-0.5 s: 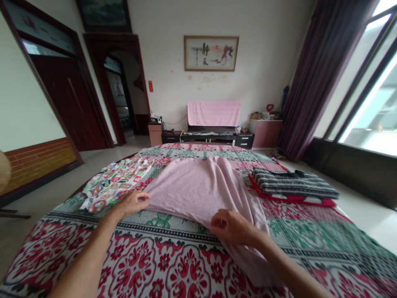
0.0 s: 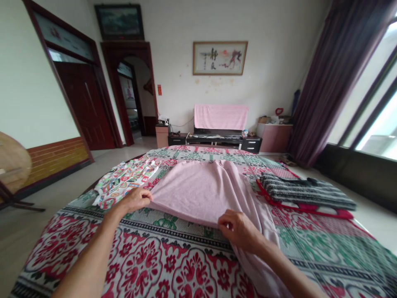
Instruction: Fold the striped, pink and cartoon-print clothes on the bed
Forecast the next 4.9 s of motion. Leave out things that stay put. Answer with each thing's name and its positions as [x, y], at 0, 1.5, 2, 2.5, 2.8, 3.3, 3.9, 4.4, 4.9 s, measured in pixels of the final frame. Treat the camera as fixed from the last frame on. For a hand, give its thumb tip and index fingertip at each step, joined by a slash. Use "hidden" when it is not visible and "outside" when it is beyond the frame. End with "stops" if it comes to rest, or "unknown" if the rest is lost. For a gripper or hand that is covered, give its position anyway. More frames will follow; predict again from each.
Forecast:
pink T-shirt: [207, 193] [200, 200] [205, 200] [210, 199] [207, 201] [201, 199] [205, 198] [206, 201] [206, 198]
left hand: [148, 201]/[151, 204] [135, 214]/[132, 215] [174, 205]/[173, 197] [180, 207]/[179, 200] [179, 207]/[178, 200] [180, 206]/[180, 201] [200, 221]/[207, 214] [253, 268]/[261, 269] [232, 235]/[236, 240]
right hand: [223, 226]/[221, 232] [249, 226]/[253, 232] [263, 208]/[263, 202] [272, 205]/[267, 199] [274, 208]/[271, 201] [271, 217]/[265, 211] [270, 218]/[264, 213] [276, 221]/[264, 214] [275, 216]/[268, 212]

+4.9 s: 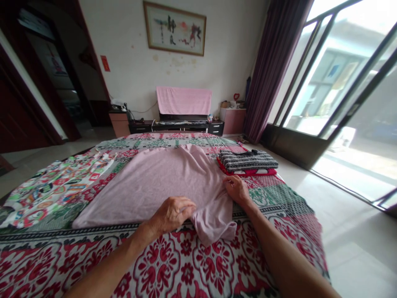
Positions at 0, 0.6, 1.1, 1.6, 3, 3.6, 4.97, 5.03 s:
pink T-shirt: [169, 182] [168, 182] [168, 180] [168, 184] [167, 171] [169, 168] [163, 183] [163, 182]
left hand: [192, 209]/[197, 211] [176, 200]/[177, 197] [174, 200]/[176, 197] [134, 216]/[137, 206] [114, 165]/[118, 163] [116, 177]/[111, 184] unknown
right hand: [229, 184]/[224, 182] [231, 192]/[229, 190] [220, 187]/[220, 188] [214, 225]/[208, 216] [207, 158]/[204, 159] [212, 176]/[218, 170] [216, 179]/[222, 185] [218, 176]/[222, 183]

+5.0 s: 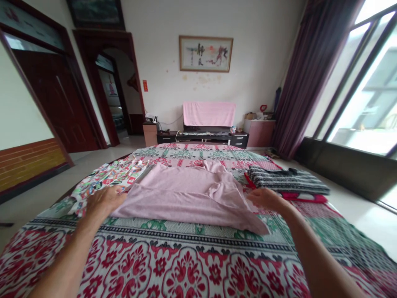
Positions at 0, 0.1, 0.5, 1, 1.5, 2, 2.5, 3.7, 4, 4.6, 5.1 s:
right hand: [247, 198]/[253, 207] [248, 195]/[253, 204] [240, 187]/[242, 192] [247, 187]/[248, 190] [246, 196]/[247, 191] [246, 202]/[249, 198] [248, 203]/[248, 198] [220, 203]/[217, 202] stops

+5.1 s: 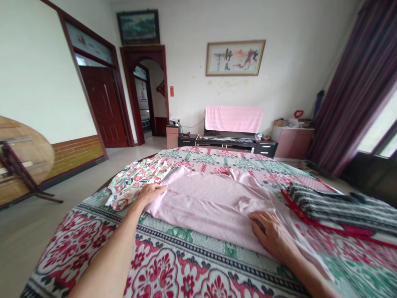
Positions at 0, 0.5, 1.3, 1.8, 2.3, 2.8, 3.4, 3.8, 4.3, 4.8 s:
right hand: [253, 223]/[249, 219] [254, 223]/[250, 219] [260, 224]/[258, 217] [261, 237]/[258, 239] [263, 238]/[262, 244] [262, 239]/[262, 244] [271, 238]/[266, 241] [270, 246]/[265, 250] [271, 250]/[267, 256] [287, 237]/[292, 244]

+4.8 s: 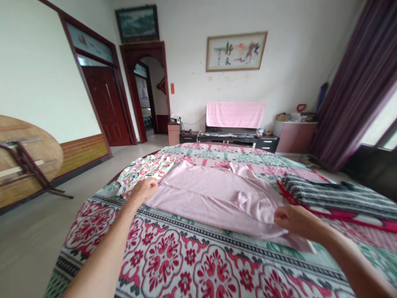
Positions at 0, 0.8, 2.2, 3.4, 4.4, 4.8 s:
left hand: [155, 186]/[155, 189] [168, 194]/[168, 191] [169, 193]/[169, 191] [168, 193]/[169, 191] [230, 195]/[230, 198] [236, 193]/[232, 198]
right hand: [277, 219]/[281, 225] [287, 224]/[288, 227] [240, 193]/[240, 189] [271, 197]/[271, 198] [266, 202]/[262, 199] [273, 201]/[268, 195]

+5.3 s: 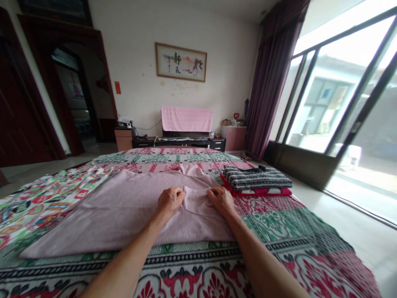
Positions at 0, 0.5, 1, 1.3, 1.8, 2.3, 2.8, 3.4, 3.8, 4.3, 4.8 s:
left hand: [182, 193]/[182, 199] [181, 188]/[183, 187] [185, 192]/[188, 187] [202, 206]/[201, 195] [203, 213]/[199, 197] [204, 215]/[198, 197] [204, 215]/[199, 197] [202, 216]/[199, 197] [204, 216]/[197, 197] [198, 208]/[191, 193] [155, 196]/[157, 191]
right hand: [211, 190]/[210, 192] [216, 190]/[210, 188] [223, 185]/[218, 180] [219, 196]/[215, 196] [218, 203]/[218, 205] unknown

